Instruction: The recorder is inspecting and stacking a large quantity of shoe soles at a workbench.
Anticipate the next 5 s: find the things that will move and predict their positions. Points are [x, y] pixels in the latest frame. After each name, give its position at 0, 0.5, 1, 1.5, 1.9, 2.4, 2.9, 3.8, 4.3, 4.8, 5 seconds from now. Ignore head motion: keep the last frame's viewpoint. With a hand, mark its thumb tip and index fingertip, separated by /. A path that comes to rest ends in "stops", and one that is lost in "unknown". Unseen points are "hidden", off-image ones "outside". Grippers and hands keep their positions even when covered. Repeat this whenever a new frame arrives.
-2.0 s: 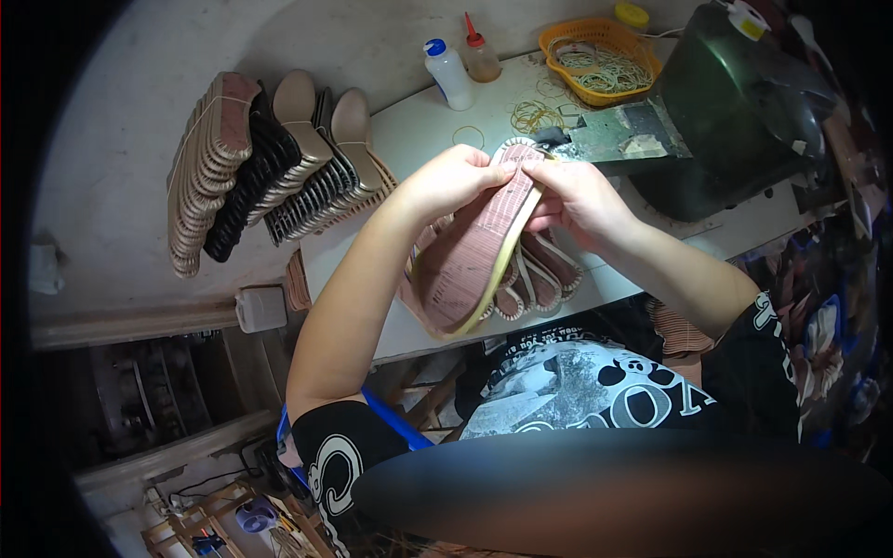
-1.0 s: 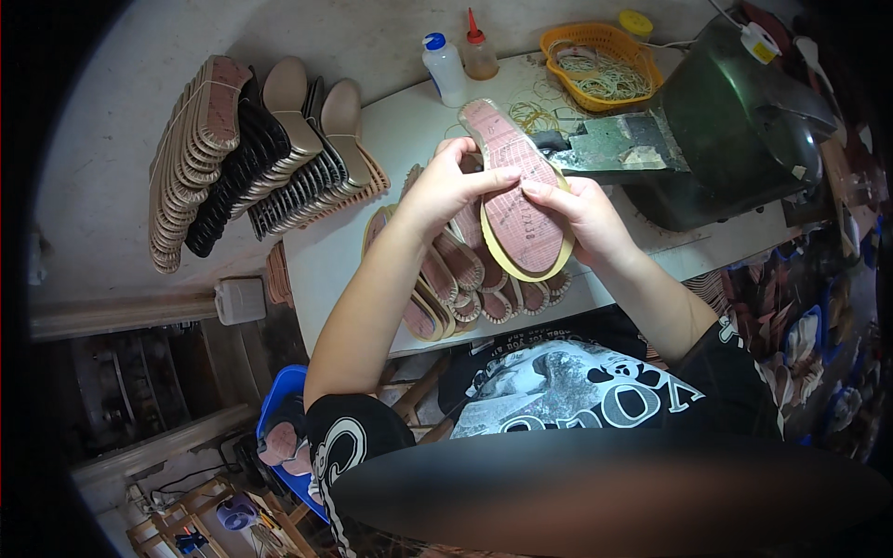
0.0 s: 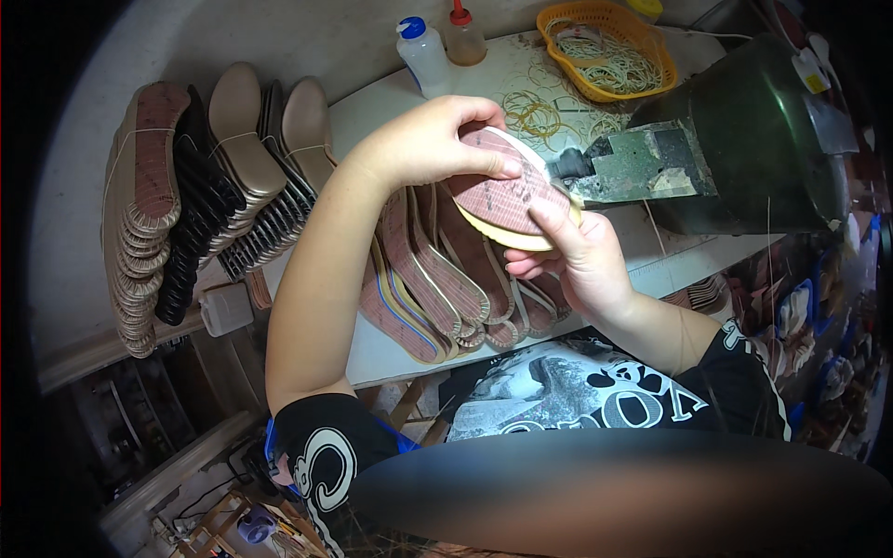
pink sole with beige edging: [505, 186] [465, 244] [543, 266] [541, 220] [511, 232] [425, 248] stops
pink sole with beige edging and blue stripe: [395, 314] [395, 314] [395, 314] [395, 314] [395, 314] [378, 320] [539, 324] [522, 229] [521, 202] [502, 190] [497, 192]
left hand: [517, 176]/[497, 147] [506, 202]/[460, 194] [537, 225]/[508, 249] [527, 184]/[486, 208] [362, 202]/[408, 212] [371, 308]/[335, 307] [512, 301]/[519, 257] [478, 159]/[475, 154] [472, 114]/[479, 117] [512, 189]/[500, 151] [505, 187]/[485, 159]
right hand: [540, 206]/[514, 222] [540, 203]/[511, 220] [554, 255]/[539, 217] [594, 274]/[576, 280] [556, 263]/[539, 257] [500, 331]/[497, 311] [568, 358]/[525, 301] [549, 207]/[535, 222] [564, 276]/[535, 279] [540, 220]/[507, 220] [544, 209]/[507, 217]

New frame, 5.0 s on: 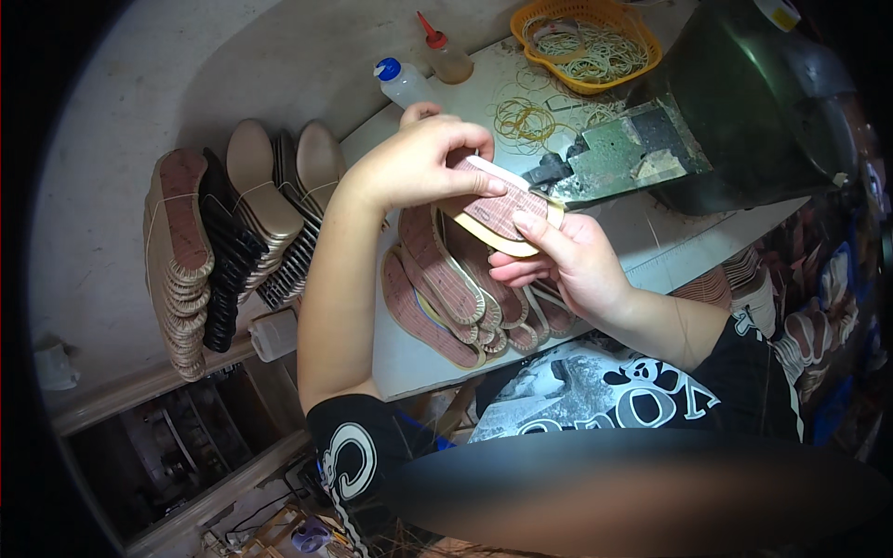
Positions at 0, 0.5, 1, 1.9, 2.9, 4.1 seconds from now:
pink sole with beige edging and blue stripe: [491, 202] [475, 235] [536, 289] [514, 222] [499, 203] [531, 254]
left hand: [496, 198]/[475, 173] [498, 200]/[473, 214] [515, 200]/[512, 236] [522, 206]/[502, 177] [491, 190]/[476, 167] [518, 223]/[497, 245]
right hand: [529, 214]/[500, 226] [534, 197]/[507, 221] [541, 211]/[528, 228] [548, 234]/[529, 237] [537, 223]/[513, 231] [533, 248]/[516, 242]

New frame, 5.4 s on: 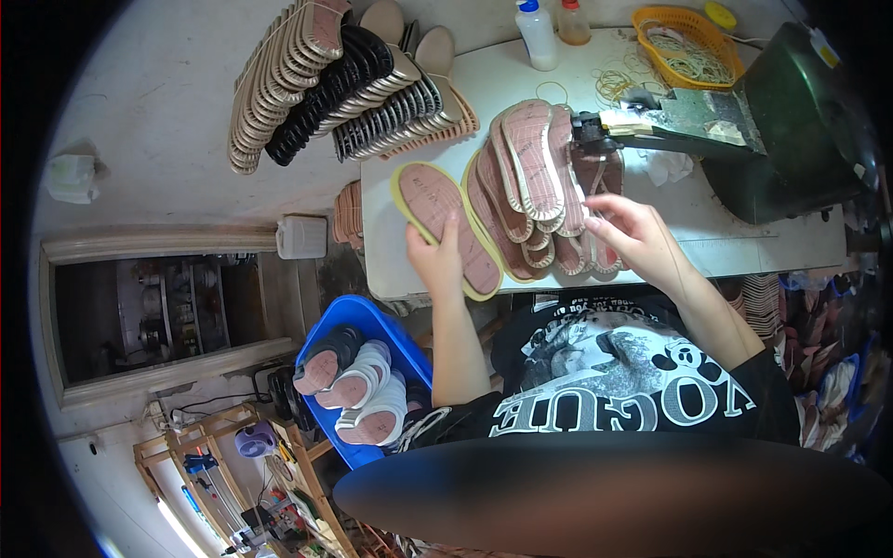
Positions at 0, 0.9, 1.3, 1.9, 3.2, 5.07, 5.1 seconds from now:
pink sole with beige edging: [446, 229] [589, 197] [607, 173] [618, 137] [556, 154] [597, 119] [598, 118]
left hand: [457, 217]/[436, 213] [578, 164]/[573, 140] [556, 118]/[548, 104] [578, 72]/[580, 75] [594, 124]/[569, 138] [593, 110]/[602, 93] [591, 108]/[599, 94]
right hand: [589, 230]/[586, 206] [605, 233]/[599, 245] [612, 150]/[612, 179] [638, 193]/[619, 208] [628, 118]/[598, 135] [614, 143]/[589, 160] [615, 139]/[590, 159]

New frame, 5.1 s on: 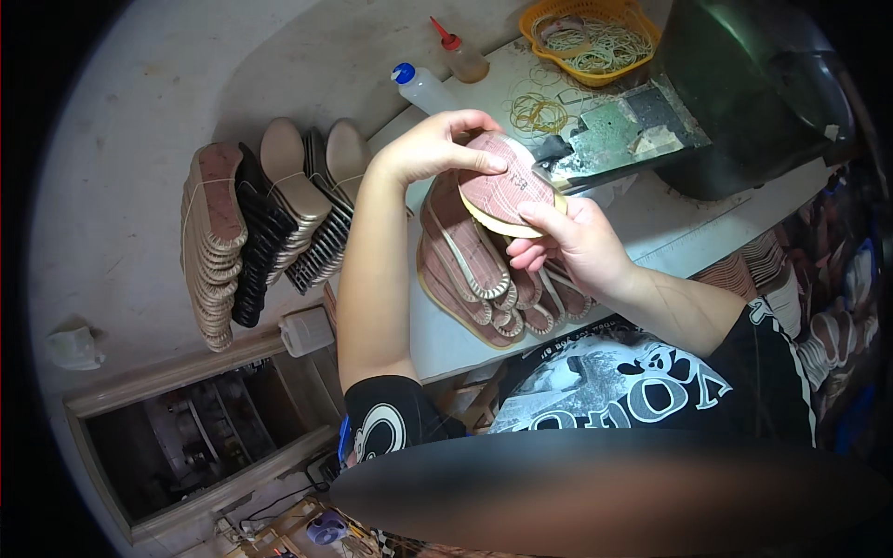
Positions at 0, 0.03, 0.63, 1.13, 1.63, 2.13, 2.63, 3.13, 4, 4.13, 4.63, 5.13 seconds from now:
pink sole with beige edging: [505, 184] [505, 182] [484, 207] [514, 257] [544, 229] [513, 196] [453, 251] hidden hidden hidden hidden [468, 256]
pink sole with beige edging: [449, 299] [449, 299] [449, 299] [449, 299] [449, 299] [449, 299] [456, 293] [434, 307] [509, 287] [527, 265] [544, 217] [522, 189]
left hand: [501, 169]/[508, 136] [499, 167]/[505, 138] [489, 190]/[463, 191] [512, 189]/[502, 215] [520, 193]/[495, 217] [479, 140]/[470, 174] [447, 270]/[439, 276] [420, 324]/[422, 309] [484, 218]/[463, 200] [477, 188]/[465, 177] [476, 132]/[484, 132] [511, 161]/[497, 108]
right hand: [529, 205]/[512, 228] [529, 201]/[513, 226] [536, 174]/[512, 196] [523, 199]/[509, 208] [536, 220]/[520, 216] [536, 225]/[527, 237] [502, 276]/[500, 234] [503, 348]/[483, 289] [533, 244]/[539, 250] [525, 216]/[541, 225] [575, 235]/[557, 238] [539, 205]/[519, 215]

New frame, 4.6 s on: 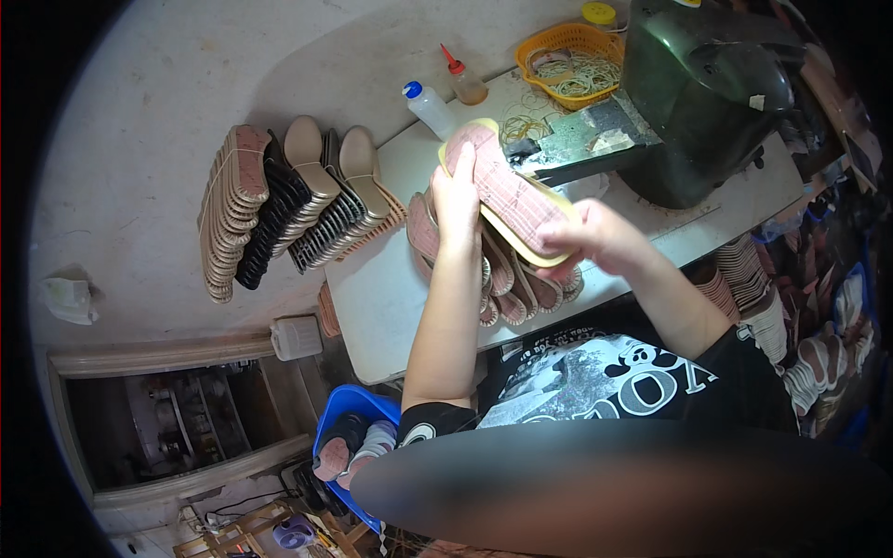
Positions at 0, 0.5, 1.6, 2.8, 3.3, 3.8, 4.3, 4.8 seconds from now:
pink sole with beige edging: [509, 195] [497, 179] [461, 215] [501, 199] [496, 192] [483, 179] [462, 212] [515, 240]
left hand: [467, 144]/[475, 147] [495, 170]/[487, 125] [488, 183]/[475, 198] [480, 155]/[475, 167] [489, 168]/[477, 168] [490, 166]/[476, 147] [485, 182]/[460, 192] [493, 178]/[487, 223]
right hand: [545, 228]/[531, 236] [515, 203]/[498, 214] [507, 168]/[492, 191] [508, 210]/[494, 209] [503, 238]/[494, 244] [502, 188]/[485, 206] [507, 174]/[488, 196] [509, 200]/[494, 203]

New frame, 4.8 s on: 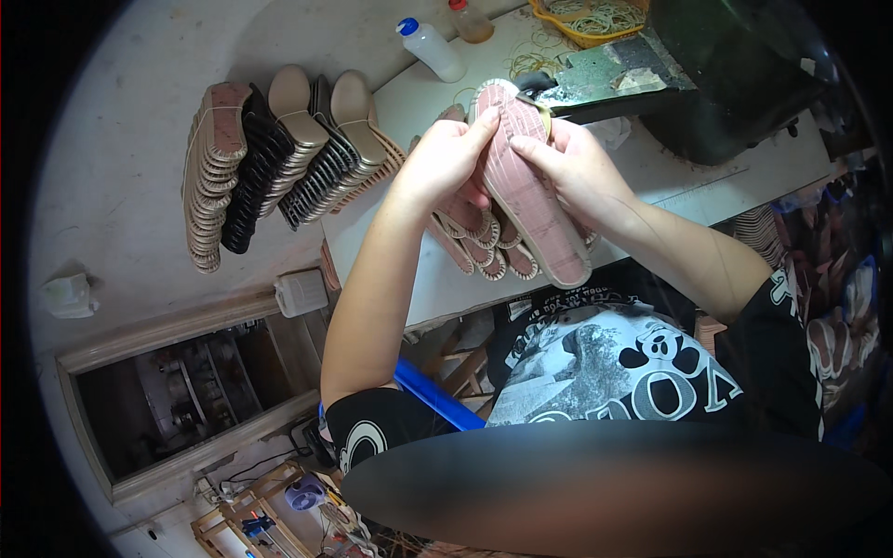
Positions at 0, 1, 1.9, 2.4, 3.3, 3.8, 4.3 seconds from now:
pink sole with beige edging: [526, 184] [495, 161] [465, 195] [463, 225] hidden hidden hidden
stack of pink beige-edged soles: [470, 230] [470, 230] [446, 199] [468, 231] [422, 267] stops
left hand: [500, 116]/[494, 165] [424, 110]/[451, 132] [443, 206]/[428, 205] [465, 232]/[438, 237] [422, 263]/[399, 277] [404, 272]/[394, 271] [441, 250]/[370, 262]
right hand: [519, 139]/[501, 143] [535, 194]/[525, 201] [489, 263]/[465, 196] [464, 265]/[460, 204] [455, 296]/[421, 245] [451, 272]/[443, 239] [462, 300]/[455, 274]

